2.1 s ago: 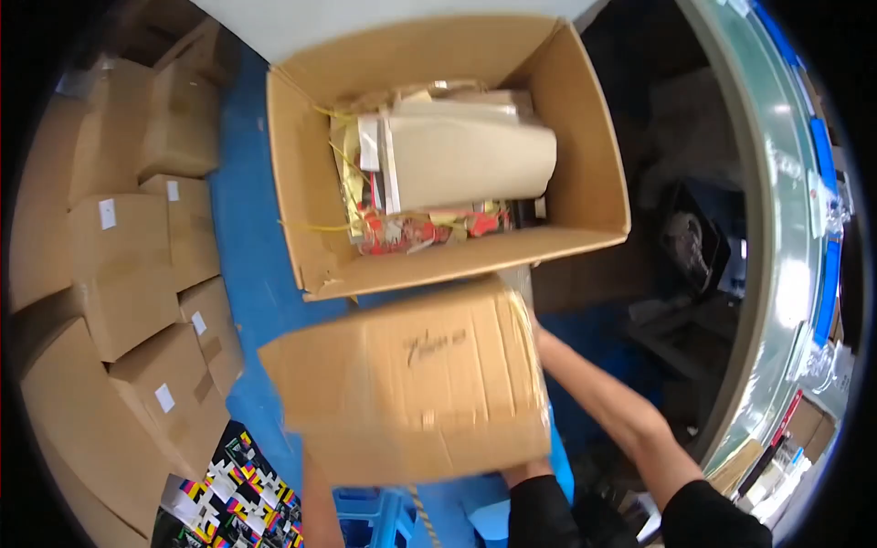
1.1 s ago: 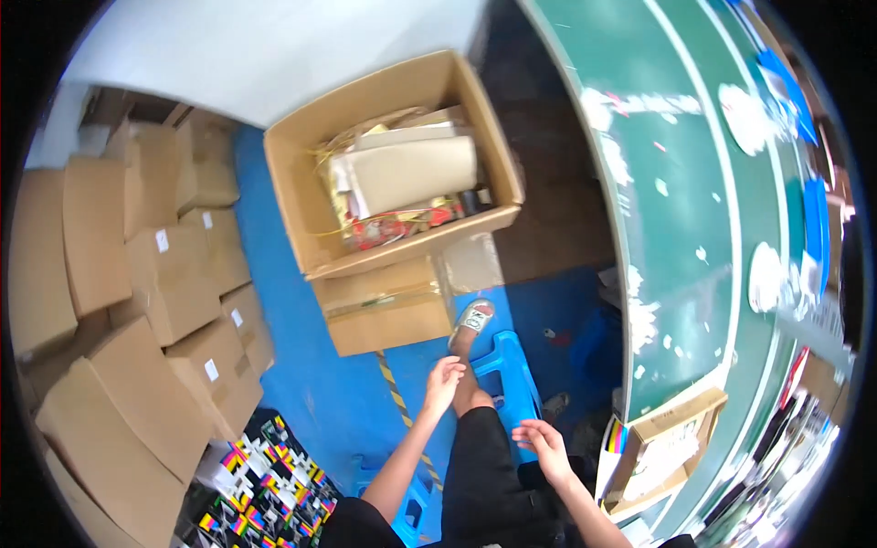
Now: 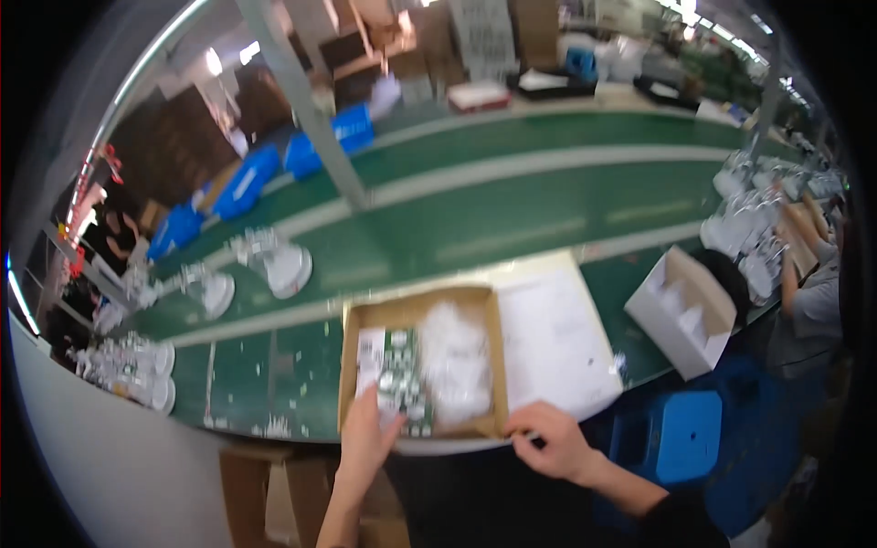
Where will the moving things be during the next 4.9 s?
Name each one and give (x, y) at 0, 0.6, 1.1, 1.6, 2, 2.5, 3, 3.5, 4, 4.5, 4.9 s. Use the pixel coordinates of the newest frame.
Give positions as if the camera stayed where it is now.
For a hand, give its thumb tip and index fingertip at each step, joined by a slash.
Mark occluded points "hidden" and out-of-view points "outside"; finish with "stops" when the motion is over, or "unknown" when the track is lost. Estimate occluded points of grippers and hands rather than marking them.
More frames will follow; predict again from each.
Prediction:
green and white folded hang tag: (395, 408) (385, 428) (440, 455) (459, 452) (469, 442) (495, 460) (491, 460) (490, 461) (501, 459) (492, 463) (500, 486)
thin clear plastic loop fastener: hidden hidden (482, 360) (510, 381) (530, 404) (530, 424) (532, 467) (526, 470) (520, 460) hidden hidden
left hand: (396, 417)/(377, 388) (370, 441)/(368, 434) (436, 466)/(414, 433) (451, 448)/(443, 427) (457, 441)/(464, 435) (489, 462)/(481, 434) (490, 460)/(483, 445) (495, 464)/(489, 449) (505, 459)/(500, 444) (502, 460)/(499, 444) (491, 472)/(501, 460)
right hand: (522, 428)/(514, 422) (476, 368)/(482, 361) (483, 365)/(493, 366) (517, 380)/(514, 382) (541, 391)/(530, 389) (541, 413)/(539, 412) (511, 449)/(514, 442) (513, 452)/(516, 443) (517, 448)/(519, 441) (510, 445)/(510, 439) (506, 474)/(506, 468)

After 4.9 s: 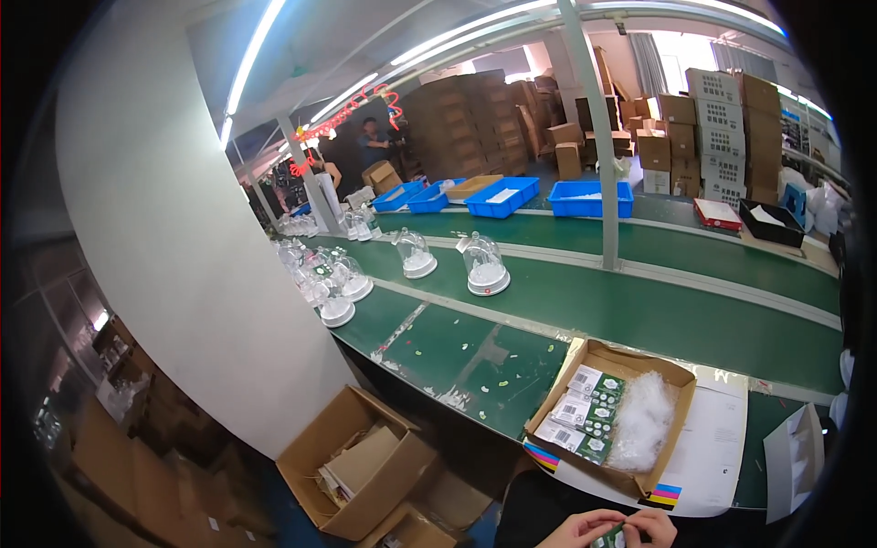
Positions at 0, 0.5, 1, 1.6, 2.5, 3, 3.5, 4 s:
green and white folded hang tag: (611, 537) outside outside outside outside outside outside outside
left hand: (613, 522)/(624, 517) outside outside outside outside outside outside outside
right hand: (626, 526)/(632, 519) outside outside outside outside outside outside outside

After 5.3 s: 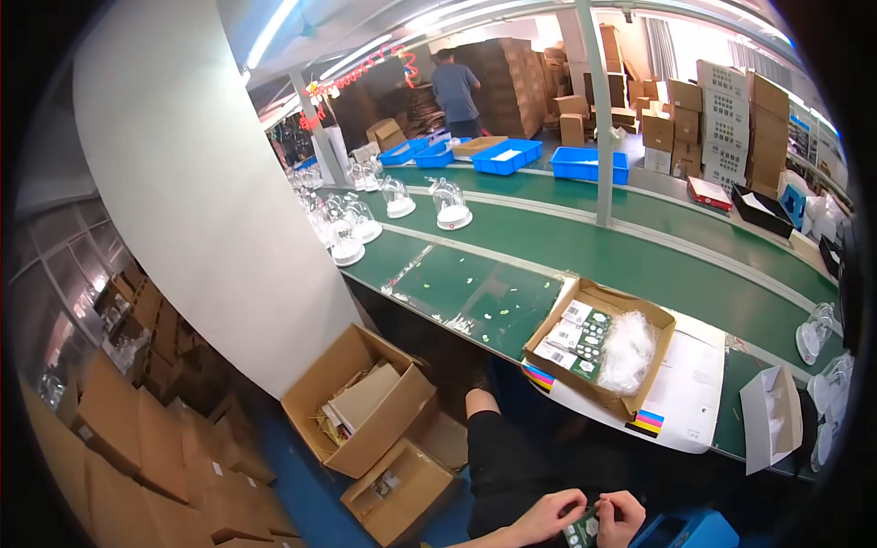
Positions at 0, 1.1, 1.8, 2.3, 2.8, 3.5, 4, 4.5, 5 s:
green and white folded hang tag: (582, 529) (624, 482) (618, 458) (609, 439) (606, 421) (602, 420) (602, 426) hidden hidden
thin clear plastic loop fastener: hidden hidden (618, 467) (607, 450) (607, 431) (605, 430) (604, 436) hidden hidden
left hand: (585, 508)/(585, 505) (614, 474)/(614, 477) (603, 459)/(604, 461) (602, 440)/(605, 437) (595, 439)/(604, 428) (597, 437)/(602, 417) (596, 442)/(602, 423) (584, 442)/(579, 436) (579, 442)/(579, 432)
right hand: (606, 499)/(605, 496) (639, 481)/(641, 475) (638, 460)/(634, 458) (617, 455)/(613, 449) (614, 435)/(616, 431) (608, 434)/(612, 429) unknown

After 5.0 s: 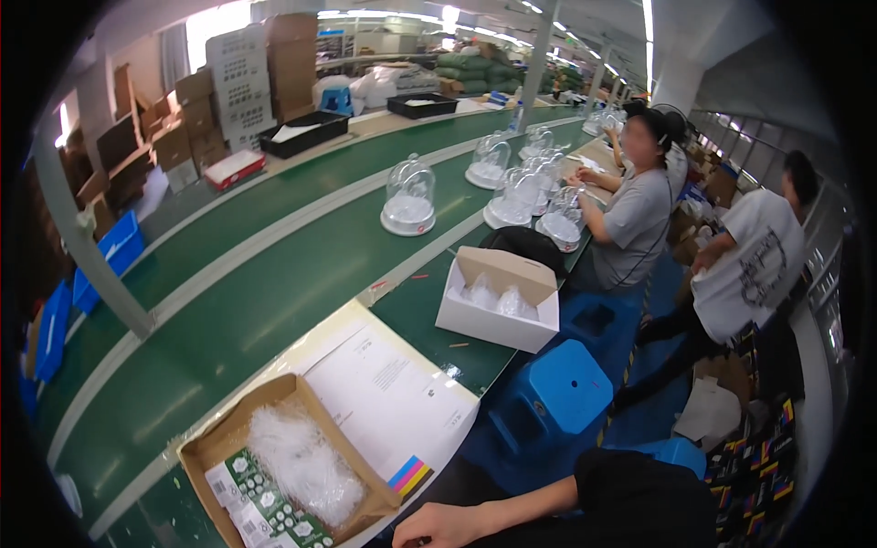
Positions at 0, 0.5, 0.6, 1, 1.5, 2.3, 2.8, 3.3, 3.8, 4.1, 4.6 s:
green and white folded hang tag: hidden hidden hidden (395, 411) (404, 407) (386, 385) (404, 326) (389, 198) (377, 189) (376, 192) (382, 189)
thin clear plastic loop fastener: hidden hidden hidden hidden hidden (401, 361) (390, 334) (389, 175) (379, 166) (379, 172) (372, 172)
left hand: outside (402, 547)/(393, 541) (363, 547)/(353, 542) (277, 526)/(267, 517) outside outside (388, 362)/(382, 333) (372, 187)/(374, 177) (373, 168)/(367, 165) (378, 175)/(376, 170) (368, 179)/(369, 170)
right hand: outside (411, 546)/(412, 539) (409, 522)/(409, 517) (398, 384)/(401, 385) (422, 370)/(425, 372) (412, 345)/(411, 347) (411, 323)/(408, 327) (405, 178)/(406, 178) (389, 171)/(389, 171) (383, 173)/(383, 179) (378, 172)/(378, 177)

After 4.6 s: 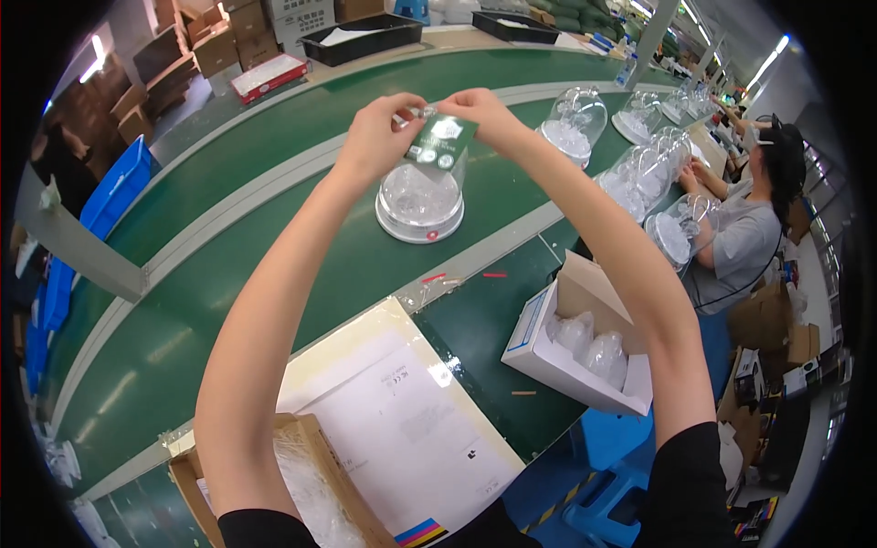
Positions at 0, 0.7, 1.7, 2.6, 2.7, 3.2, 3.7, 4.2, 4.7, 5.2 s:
green and white folded hang tag: (440, 141) (410, 167) hidden hidden (307, 238) (246, 297) stops
green and white folded hang tag: hidden hidden hidden (263, 531) (262, 529) (257, 518) (252, 521) (257, 536) outside outside
thin clear plastic loop fastener: (428, 110) (414, 121) hidden hidden hidden hidden hidden hidden hidden hidden
thin clear plastic loop fastener: hidden hidden hidden hidden hidden hidden hidden (319, 483) (335, 490) outside
left hand: (420, 122)/(422, 106) (409, 133)/(409, 113) (395, 149)/(399, 138) (382, 169)/(374, 128) (349, 231)/(321, 174) (300, 541)/(254, 521) (268, 541)/(263, 538) outside outside outside
right hand: (437, 111)/(436, 117) (422, 121)/(425, 127) (404, 133)/(408, 146) (402, 157)/(403, 157) (409, 192)/(409, 177) (344, 516)/(330, 507) (322, 502)/(330, 492) (337, 497)/(326, 485) (345, 502)/(343, 494) outside

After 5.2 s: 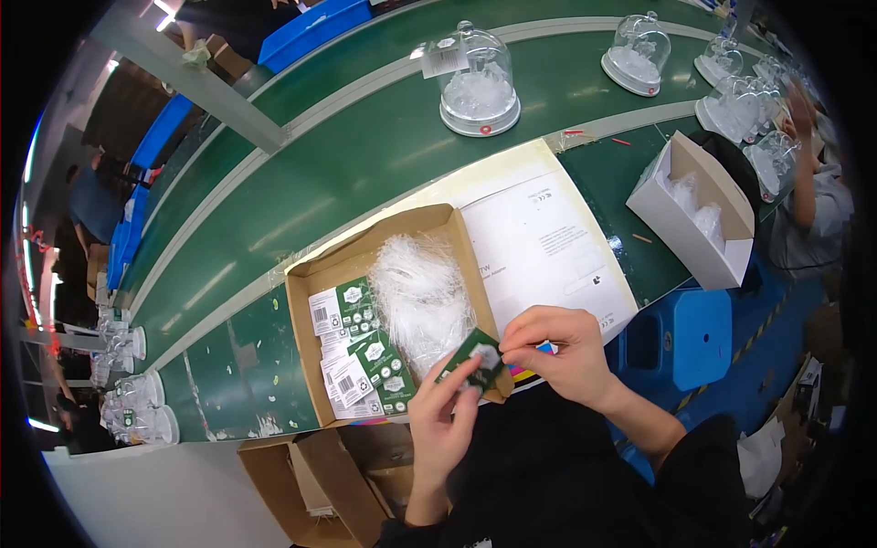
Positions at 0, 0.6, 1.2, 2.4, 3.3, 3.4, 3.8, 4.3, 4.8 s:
green and white folded hang tag: (473, 362) (502, 374) (495, 372) (530, 432) (532, 477) (530, 474) (532, 396) hidden hidden
thin clear plastic loop fastener: (510, 353) (540, 358) hidden hidden hidden hidden hidden hidden hidden
left hand: (470, 391)/(473, 356) (489, 392)/(478, 363) (485, 382)/(469, 357) (530, 422)/(528, 395) (499, 449)/(522, 430) (499, 444)/(518, 423) (505, 382)/(508, 377) (495, 357)/(498, 348) (489, 345)/(490, 340)
right hand: (507, 357)/(509, 349) (506, 360)/(509, 346) (507, 356)/(507, 346) (549, 426)/(544, 414) (542, 467)/(528, 457) (536, 468)/(522, 458) (550, 403)/(540, 395) (544, 399)/(532, 388) (516, 373)/(521, 363)

